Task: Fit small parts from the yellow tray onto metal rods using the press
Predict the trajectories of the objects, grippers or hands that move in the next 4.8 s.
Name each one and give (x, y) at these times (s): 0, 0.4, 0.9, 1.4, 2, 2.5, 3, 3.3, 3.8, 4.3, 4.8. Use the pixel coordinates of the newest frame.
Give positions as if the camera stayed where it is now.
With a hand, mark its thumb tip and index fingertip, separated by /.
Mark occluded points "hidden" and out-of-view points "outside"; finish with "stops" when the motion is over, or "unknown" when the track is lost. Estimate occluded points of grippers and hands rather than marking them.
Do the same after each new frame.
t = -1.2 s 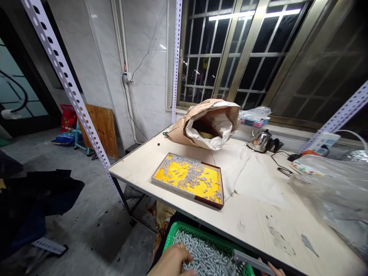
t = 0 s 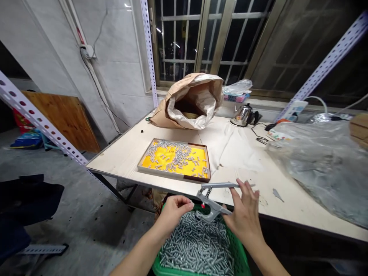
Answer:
grey metal hand press pliers: (213, 204) (209, 212) (207, 215) (207, 220) (206, 220) (206, 219) (204, 210) (204, 214) (227, 242) (229, 234) (217, 204)
left hand: (195, 205)/(191, 207) (200, 221)/(196, 222) (195, 223)/(193, 225) (195, 234)/(192, 235) (198, 233)/(195, 234) (199, 237)/(194, 235) (192, 207)/(194, 218) (201, 231)/(196, 236) (182, 199)/(181, 199) (175, 146)/(174, 146) (185, 175)/(183, 173)
right hand: (225, 202)/(229, 188) (225, 209)/(223, 191) (226, 214)/(222, 195) (224, 217)/(220, 195) (222, 215)/(220, 195) (222, 216)/(220, 196) (215, 210)/(219, 209) (216, 211)/(219, 201) (243, 241)/(243, 222) (241, 231)/(245, 216) (230, 205)/(233, 190)

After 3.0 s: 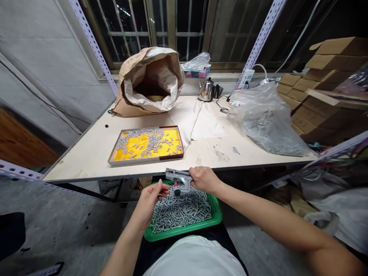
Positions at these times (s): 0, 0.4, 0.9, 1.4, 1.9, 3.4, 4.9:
grey metal hand press pliers: (182, 181) (180, 183) (202, 197) (202, 191) (191, 173) (180, 183) (198, 195)
left hand: (165, 181)/(171, 190) (177, 196)/(174, 202) (160, 178)/(159, 179) (146, 134)/(145, 134) (158, 157)/(157, 157) (172, 185)/(174, 194) (173, 137)/(174, 136)
right hand: (190, 178)/(193, 176) (189, 178)/(190, 169) (213, 192)/(211, 179) (210, 186)/(212, 174) (201, 170)/(201, 157) (192, 178)/(193, 175) (206, 190)/(208, 177)

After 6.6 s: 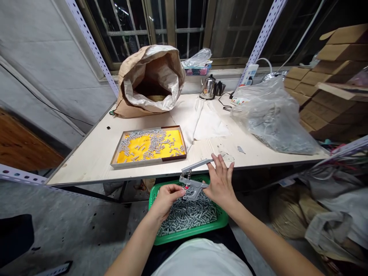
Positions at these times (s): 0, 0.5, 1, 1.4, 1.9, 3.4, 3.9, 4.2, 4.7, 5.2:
grey metal hand press pliers: (195, 183) (193, 187) (193, 188) (192, 189) (187, 188) (205, 200) (194, 177) (192, 182) (191, 186) (190, 186)
left hand: (188, 191)/(184, 191) (186, 195)/(180, 197) (184, 198)/(181, 200) (185, 201)/(182, 202) (176, 182)/(179, 193) (144, 141)/(146, 141) (180, 184)/(178, 184) (185, 190)/(182, 192) (184, 198)/(184, 199) (186, 197)/(183, 199)
right hand: (207, 180)/(205, 164) (205, 186)/(204, 166) (204, 188)/(203, 168) (203, 185)/(202, 170) (198, 185)/(200, 182) (208, 192)/(213, 175) (205, 176)/(205, 159) (202, 182)/(201, 164) (201, 184)/(199, 164) (199, 180)/(199, 167)

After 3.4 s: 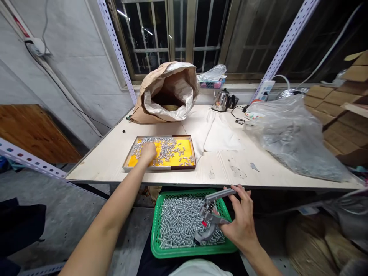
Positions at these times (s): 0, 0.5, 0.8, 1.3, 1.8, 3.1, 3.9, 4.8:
grey metal hand press pliers: (214, 216) (203, 189) (200, 195) (200, 199) (198, 198) (207, 203) (202, 198) (201, 192)
left hand: (156, 146)/(158, 146) (189, 195)/(186, 195) (193, 202)/(189, 204) (192, 210)/(192, 212) (194, 210)/(190, 211) (158, 183)/(157, 181) (135, 159)/(137, 159) (176, 182)/(175, 183)
right hand: (217, 207)/(224, 191) (214, 190)/(217, 172) (211, 196)/(211, 176) (210, 198)/(209, 177) (208, 193)/(209, 180) (216, 203)/(223, 188) (212, 195)/(216, 182) (212, 192)/(216, 176)

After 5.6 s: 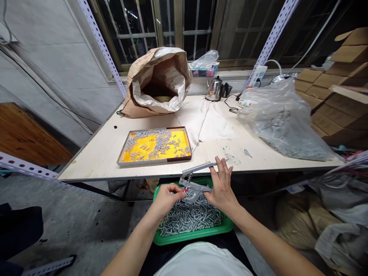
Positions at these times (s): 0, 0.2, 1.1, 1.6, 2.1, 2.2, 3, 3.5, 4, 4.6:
grey metal hand press pliers: (195, 186) (195, 187) (192, 182) (191, 188) (203, 194) (206, 200) (201, 180) (196, 185) (196, 188) (194, 188)
left hand: (188, 194)/(184, 196) (189, 197)/(185, 199) (176, 182)/(179, 185) (186, 201)/(183, 204) (179, 206)/(180, 209) (171, 192)/(171, 187) (174, 173)/(174, 174) (189, 189)/(187, 193) unknown
right hand: (208, 186)/(207, 166) (208, 188)/(208, 166) (200, 182)/(206, 181) (200, 183)/(203, 170) (209, 191)/(215, 178) (211, 195)/(218, 183) (209, 178)/(214, 165) (209, 181)/(208, 167) (209, 185)/(207, 170) (206, 182)/(206, 172)

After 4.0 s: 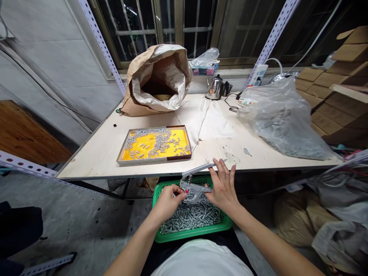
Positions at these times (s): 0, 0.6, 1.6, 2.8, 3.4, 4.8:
grey metal hand press pliers: (195, 186) (194, 187) (193, 189) (202, 181) (194, 180) (189, 185)
right hand: (208, 183)/(207, 168) (206, 181)/(206, 171) (201, 186)/(205, 173) (209, 182)/(214, 168) (207, 177)/(205, 161) (202, 181)/(203, 180)

